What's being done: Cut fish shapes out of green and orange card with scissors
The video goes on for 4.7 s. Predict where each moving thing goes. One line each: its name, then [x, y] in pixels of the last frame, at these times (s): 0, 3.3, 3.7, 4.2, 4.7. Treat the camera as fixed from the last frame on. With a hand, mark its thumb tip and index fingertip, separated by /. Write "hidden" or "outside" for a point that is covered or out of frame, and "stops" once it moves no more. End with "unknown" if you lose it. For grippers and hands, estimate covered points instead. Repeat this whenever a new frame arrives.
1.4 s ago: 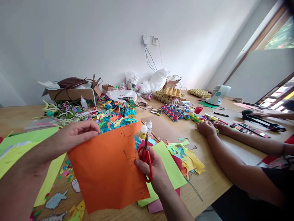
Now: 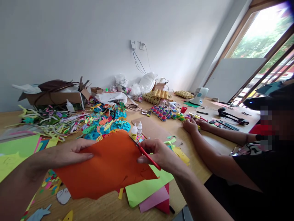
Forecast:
red-handled scissors: [146, 153] [123, 173] [124, 173] [124, 177] [125, 177]
orange card with fish drawings: [108, 165] [90, 126] [96, 128] [101, 132] [108, 132]
left hand: [96, 155]/[106, 148] [98, 142]/[97, 133] [102, 141]/[102, 135] [103, 142]/[102, 129] [105, 148]/[108, 141]
right hand: [134, 162]/[145, 158] [112, 168]/[122, 178] [114, 172]/[125, 180] [111, 175]/[128, 183] [114, 179]/[127, 185]

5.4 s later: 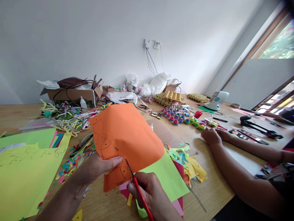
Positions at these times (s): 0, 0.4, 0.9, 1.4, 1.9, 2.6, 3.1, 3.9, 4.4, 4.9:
red-handled scissors: [137, 186] [136, 186] [150, 187] [137, 182] [137, 181] stops
orange card with fish drawings: [125, 139] [121, 140] [115, 136] [116, 143] [121, 140] [127, 146] [124, 145] [128, 143] [131, 148] [128, 148]
left hand: [123, 155]/[125, 149] [121, 154]/[123, 145] [116, 150]/[116, 146] [118, 152]/[119, 146] [119, 153]/[122, 146] [123, 156]/[123, 147] [121, 153]/[123, 145] [123, 156]/[126, 146] [123, 160]/[130, 151] [122, 151]/[124, 142]
right hand: [125, 185]/[137, 195] [126, 185]/[138, 194] [143, 192]/[154, 195] [132, 185]/[139, 196] [131, 183]/[135, 194] [127, 181]/[133, 194] [127, 177]/[134, 191] [127, 177]/[134, 193] [126, 175]/[137, 191] [126, 177]/[136, 190]

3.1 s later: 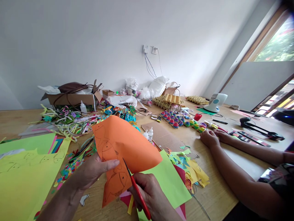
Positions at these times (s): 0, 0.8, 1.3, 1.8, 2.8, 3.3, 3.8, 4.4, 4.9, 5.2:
orange card with fish drawings: [123, 149] [127, 148] [130, 153] [127, 153] [126, 155] [121, 163] [126, 159] [125, 161] [122, 163] [123, 165]
left hand: [121, 158]/[122, 149] [122, 161]/[126, 151] [123, 165]/[129, 155] [121, 156]/[124, 147] [126, 162]/[129, 154] [126, 158]/[127, 152] [126, 159]/[129, 149] [126, 165]/[131, 156] [126, 160]/[128, 158] [126, 162]/[130, 155]
right hand: [126, 183]/[133, 198] [127, 183]/[134, 200] [126, 181]/[137, 197] [125, 183]/[136, 197] [128, 177]/[136, 194] [127, 179]/[133, 194] [129, 177]/[129, 194] [125, 178]/[131, 192] [125, 178]/[127, 193] [124, 177]/[126, 192]

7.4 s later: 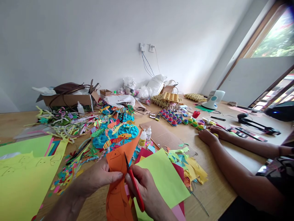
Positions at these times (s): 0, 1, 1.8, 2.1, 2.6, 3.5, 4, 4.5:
red-handled scissors: [133, 180] [135, 183] [140, 185] [176, 176] [178, 178] [177, 159] [137, 168] [122, 165]
orange card with fish drawings: [120, 171] [125, 176] [123, 187] [116, 183] [117, 186] [104, 177] [98, 173] [93, 169]
plain orange card piece: hidden hidden [151, 169] [148, 184] [152, 186] [154, 179] stops
left hand: [124, 176]/[133, 163] [129, 187]/[139, 172] [131, 182]/[135, 177] [126, 171]/[130, 166] [125, 176]/[126, 165] [108, 165]/[105, 181] unknown
right hand: [125, 175]/[130, 186] [125, 179]/[133, 191] [130, 183]/[135, 194] [159, 178]/[161, 163] [163, 179]/[167, 178] [173, 158]/[176, 164] [134, 170]/[139, 171] [111, 172]/[119, 169]

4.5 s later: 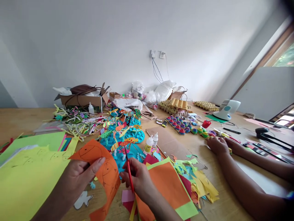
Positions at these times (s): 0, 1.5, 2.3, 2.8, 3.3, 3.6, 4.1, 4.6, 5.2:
red-handled scissors: [129, 169] [132, 166] [128, 169] [133, 188] [133, 190] [133, 190] [132, 190] [131, 192] [129, 195]
orange card with fish drawings: [104, 170] [100, 158] [112, 170] [109, 169] [108, 169] [107, 168] [107, 172] [104, 173] [104, 171]
left hand: [104, 161]/[91, 178] [104, 153]/[99, 165] [119, 163]/[120, 160] [116, 162]/[120, 153] unknown
right hand: [118, 175]/[126, 173] [123, 168]/[123, 162] [117, 169]/[121, 169] [126, 185]/[133, 195] [125, 187]/[133, 198] [123, 188]/[132, 198] [120, 188]/[131, 200] [121, 189]/[130, 201] [121, 194]/[130, 203]

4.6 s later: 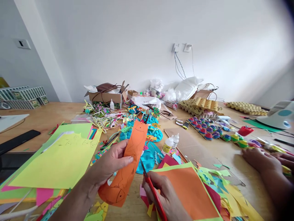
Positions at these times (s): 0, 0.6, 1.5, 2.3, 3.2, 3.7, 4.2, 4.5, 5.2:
red-handled scissors: [152, 187] [150, 189] [149, 191] [148, 190] [148, 188] [149, 186] [151, 185] [150, 188] [150, 193]
orange card with fish drawings: [129, 163] [128, 161] [128, 162] [128, 163] [127, 172] [129, 169] [135, 159] [135, 160] [132, 164]
left hand: [137, 158]/[140, 143] [135, 161]/[141, 145] [137, 162]/[143, 145] [136, 162]/[142, 145] [132, 168]/[142, 155] [136, 163]/[142, 159] [134, 155]/[133, 152] [133, 163]/[139, 155] [133, 167]/[142, 158]
right hand: [142, 182]/[151, 195] [142, 186]/[151, 198] [141, 188]/[151, 198] [140, 185]/[152, 197] [140, 183]/[150, 196] [141, 183]/[150, 198] [141, 180]/[146, 198] [139, 180]/[146, 197] [140, 190]/[147, 202]

